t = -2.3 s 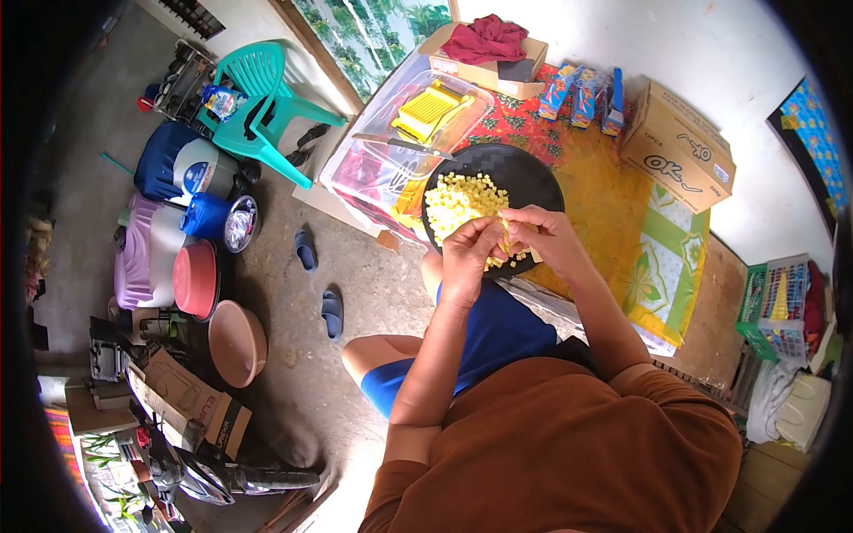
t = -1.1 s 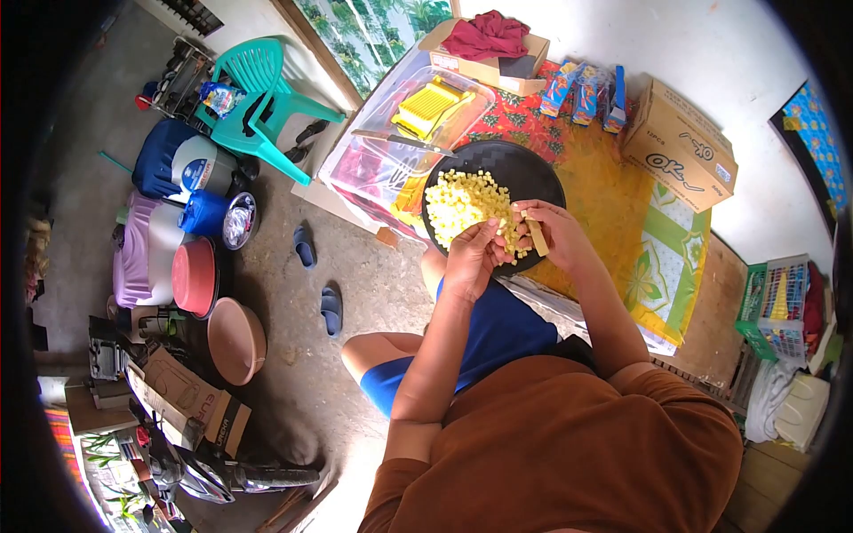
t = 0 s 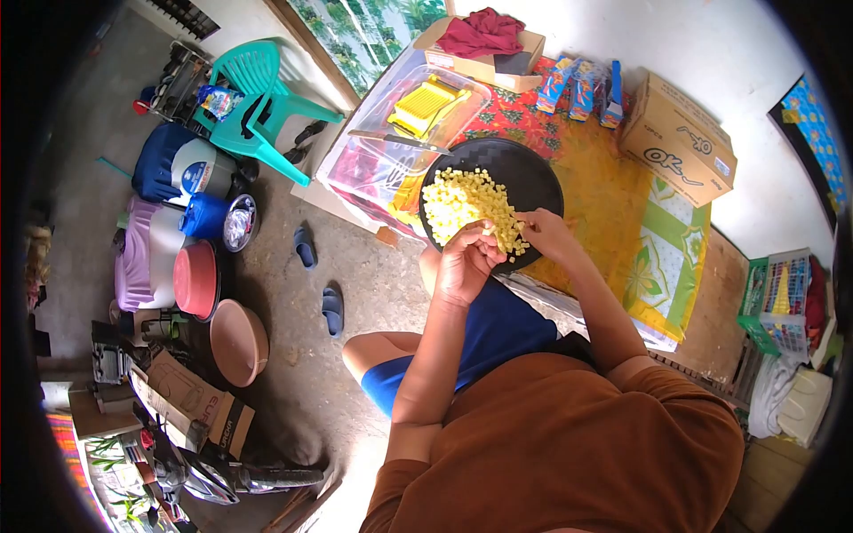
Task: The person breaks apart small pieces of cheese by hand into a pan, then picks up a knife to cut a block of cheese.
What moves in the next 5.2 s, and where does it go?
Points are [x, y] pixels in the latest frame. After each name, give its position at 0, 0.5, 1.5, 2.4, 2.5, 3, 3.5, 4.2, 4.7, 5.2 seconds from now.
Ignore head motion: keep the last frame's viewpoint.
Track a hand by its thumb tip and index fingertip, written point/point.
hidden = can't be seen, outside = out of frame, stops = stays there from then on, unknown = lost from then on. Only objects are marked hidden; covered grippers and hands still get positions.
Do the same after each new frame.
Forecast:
pale yellow cheese strips: hidden [535, 252] [531, 232] [533, 246] [535, 248] [538, 245] [536, 240] [534, 237] [532, 236] [517, 228]
left hand: [476, 230]/[488, 223] [479, 232]/[493, 222] [484, 226]/[490, 231] [488, 228]/[493, 218] [489, 227]/[493, 222] [496, 231]/[501, 226] [491, 228]/[498, 229] [482, 231]/[492, 223] [483, 228]/[491, 218] [508, 225]/[509, 222]
right hand: [524, 231]/[519, 215] [502, 231]/[499, 231] [503, 230]/[501, 219] [513, 212]/[508, 219] [518, 210]/[512, 219] [521, 214]/[515, 211] [524, 207]/[515, 207] [521, 228]/[515, 226] [534, 215]/[523, 199] [518, 231]/[503, 195]

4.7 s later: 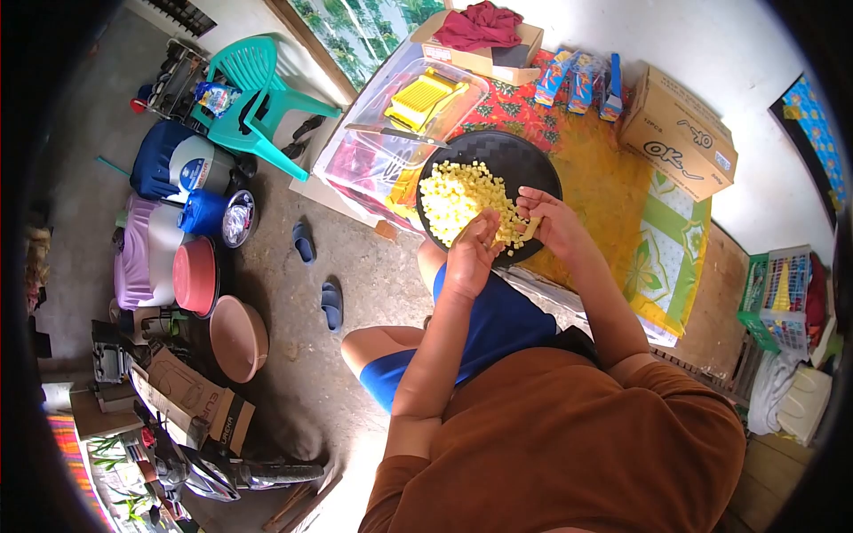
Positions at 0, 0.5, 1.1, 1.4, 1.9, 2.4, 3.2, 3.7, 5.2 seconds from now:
pale yellow cheese strips: [530, 229] [515, 221] [516, 224] [533, 239] [535, 245] [534, 245] [530, 246] [530, 228] [491, 265]
left hand: [481, 221]/[489, 211] [506, 218]/[507, 215] [506, 220]/[507, 217] [498, 216]/[499, 212] [495, 213]/[502, 213] [495, 215]/[503, 212] [505, 226]/[506, 210] [489, 222]/[498, 218] [459, 245]/[457, 232]
right hand: [532, 208]/[521, 192] [516, 224]/[500, 188] [524, 224]/[505, 184] [520, 209]/[511, 200] [513, 216]/[507, 213] [514, 210]/[509, 206] [511, 214]/[507, 206] [502, 226]/[495, 212] [468, 237]/[463, 234]

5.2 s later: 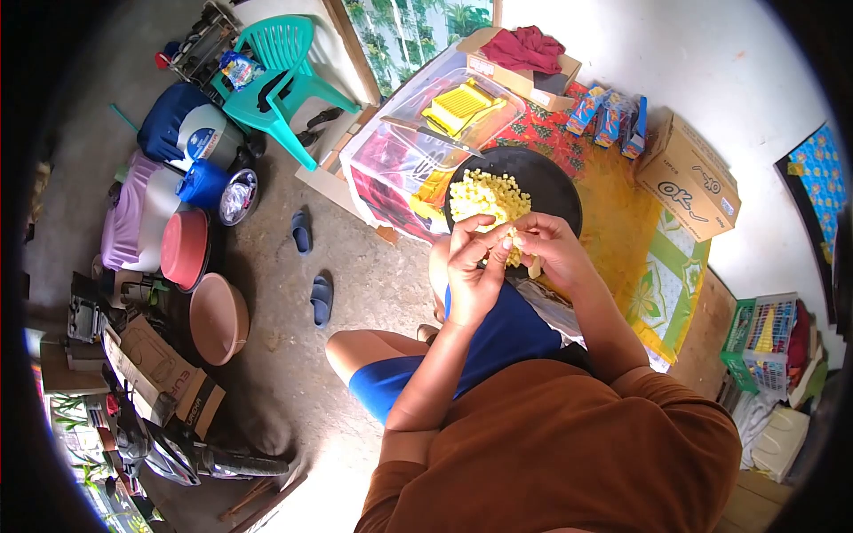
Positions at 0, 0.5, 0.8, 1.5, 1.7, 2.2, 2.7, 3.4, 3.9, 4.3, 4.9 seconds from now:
pale yellow cheese strips: [534, 266] [539, 271] [542, 273] [555, 242] [550, 240] [543, 238] [524, 217] [538, 218] [536, 229] stops
left hand: [508, 243]/[509, 230] [504, 247]/[503, 234] [508, 251]/[507, 230] [513, 247]/[511, 217] [508, 237]/[503, 213] [507, 244]/[506, 238] [517, 239]/[523, 242] [526, 237]/[528, 239] [526, 228]/[531, 226] stops
right hand: [517, 237]/[511, 234] [515, 238]/[508, 241] [520, 241]/[514, 241] [524, 230]/[526, 222] [534, 214]/[530, 216] [543, 197]/[534, 200] [539, 212]/[525, 190] [542, 229]/[537, 194] stops

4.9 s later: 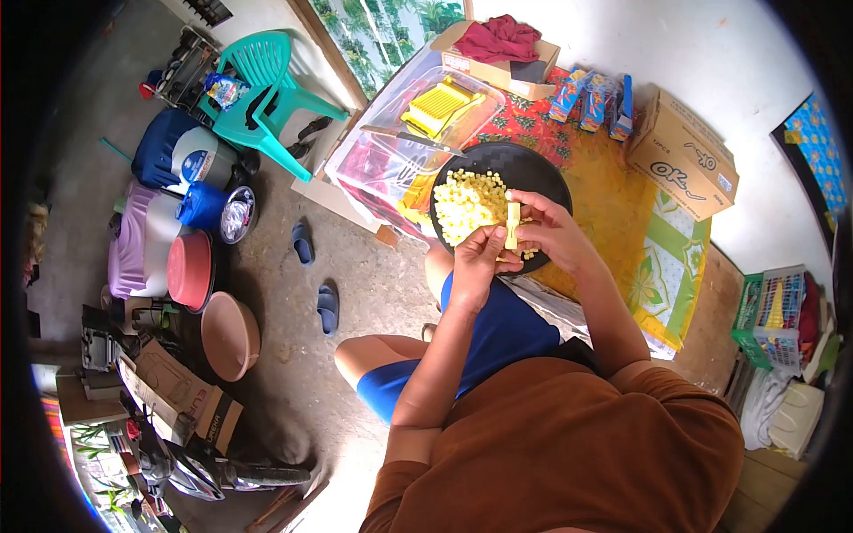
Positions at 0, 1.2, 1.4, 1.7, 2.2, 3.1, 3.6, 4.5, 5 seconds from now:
pale yellow cheese strips: [512, 225] [510, 225] [514, 224] [517, 223] [531, 223] [542, 213] [544, 231] [544, 241] [544, 242]
left hand: [500, 230]/[512, 232] [495, 231]/[509, 234] [500, 232]/[511, 234] [512, 242]/[514, 227] [517, 245]/[520, 226] [508, 228]/[506, 211] [516, 224]/[511, 214] [517, 219]/[524, 216] [519, 220]/[516, 219]
right hand: [519, 233]/[509, 196] [518, 223]/[508, 200] [515, 228]/[509, 203] [518, 224]/[514, 201] [525, 223]/[520, 202] [531, 219]/[532, 203] [539, 204]/[531, 205] [536, 220]/[530, 211] [531, 223]/[529, 214]

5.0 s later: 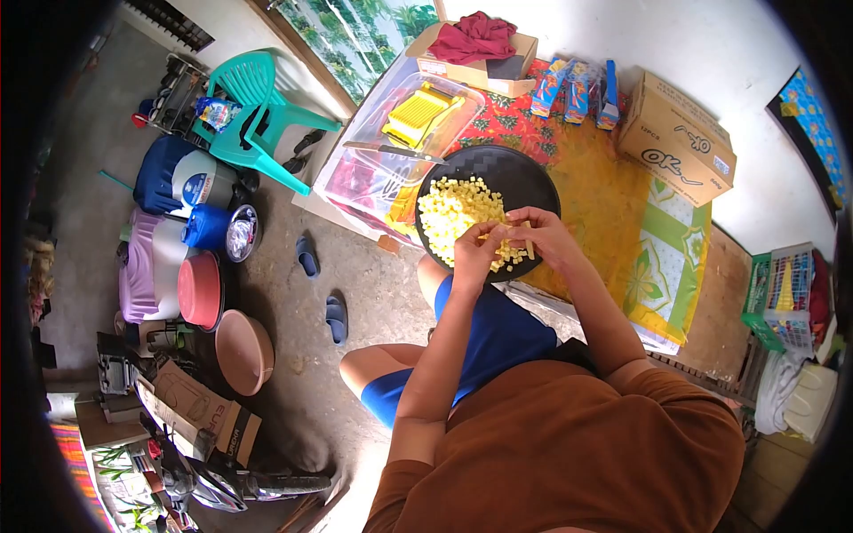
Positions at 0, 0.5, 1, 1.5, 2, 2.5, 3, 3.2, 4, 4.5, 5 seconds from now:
pale yellow cheese strips: [528, 248] [520, 237] [518, 230] [514, 221] [518, 229] [515, 233] [529, 226] [523, 226] [516, 225] [518, 233] [505, 221]
left hand: [499, 228]/[498, 226] [488, 228]/[489, 223] [518, 244]/[512, 242] [500, 237]/[502, 231] [502, 240]/[500, 231] [494, 237]/[494, 228] [493, 242]/[493, 231] [491, 238]/[491, 230] [497, 231]/[500, 226] [489, 229]/[487, 219] [498, 226]/[503, 221]
right hand: [512, 230]/[510, 221] [511, 221]/[508, 224] [518, 207]/[511, 194] [513, 226]/[505, 204] [509, 232]/[503, 220] [510, 231]/[503, 222] [516, 233]/[514, 219] [518, 226]/[514, 213] [512, 227]/[511, 220] [517, 219]/[515, 216] [512, 224]/[509, 219]

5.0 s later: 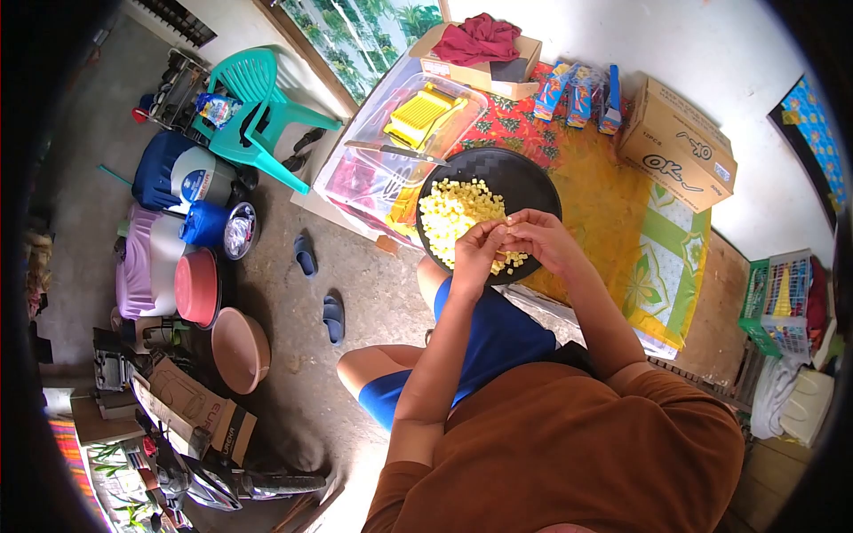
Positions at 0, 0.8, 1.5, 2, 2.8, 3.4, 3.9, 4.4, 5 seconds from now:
pale yellow cheese strips: [508, 224] [508, 227] [504, 221] [507, 213] [491, 216] [494, 218] [495, 220] [500, 221] [504, 227]
left hand: [501, 229]/[505, 224] [499, 231]/[506, 222] [494, 227]/[499, 221] [477, 224]/[476, 220] [487, 222]/[485, 216] [483, 222]/[487, 218] [485, 222]/[490, 222] [487, 221]/[493, 220] [495, 223]/[501, 227]
right hand: [515, 227]/[512, 222] [514, 223]/[514, 219] [512, 215]/[511, 212] [502, 211]/[498, 210] [498, 221]/[494, 204] [505, 210]/[498, 198] [495, 226]/[493, 215] [506, 224]/[504, 217] [505, 230]/[508, 223]

